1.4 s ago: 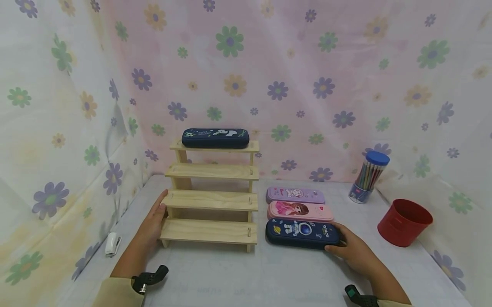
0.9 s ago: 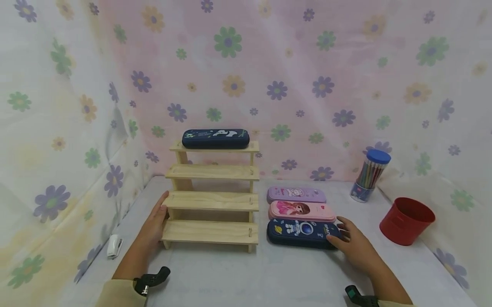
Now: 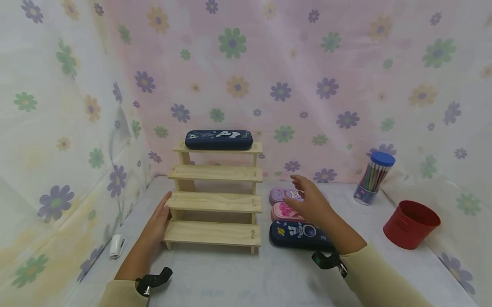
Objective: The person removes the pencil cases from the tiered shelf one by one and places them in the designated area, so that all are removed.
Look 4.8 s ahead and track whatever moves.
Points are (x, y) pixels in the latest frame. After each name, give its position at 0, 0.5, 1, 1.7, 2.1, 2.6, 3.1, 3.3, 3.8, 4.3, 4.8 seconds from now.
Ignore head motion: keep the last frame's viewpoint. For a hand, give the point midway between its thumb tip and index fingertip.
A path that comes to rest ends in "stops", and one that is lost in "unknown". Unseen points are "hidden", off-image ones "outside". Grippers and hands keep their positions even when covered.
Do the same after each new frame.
dark blue panda pencil case: (219, 139) (219, 139) (219, 139) (219, 140) (218, 140) (222, 140) (227, 146) (231, 150) (247, 183) (276, 211) (298, 230)
right hand: (291, 187) (268, 157) (252, 136) unknown

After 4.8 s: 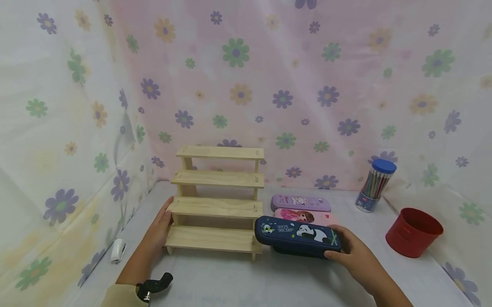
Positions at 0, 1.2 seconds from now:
dark blue panda pencil case: (298, 236) (318, 266)
right hand: (329, 238) (347, 270)

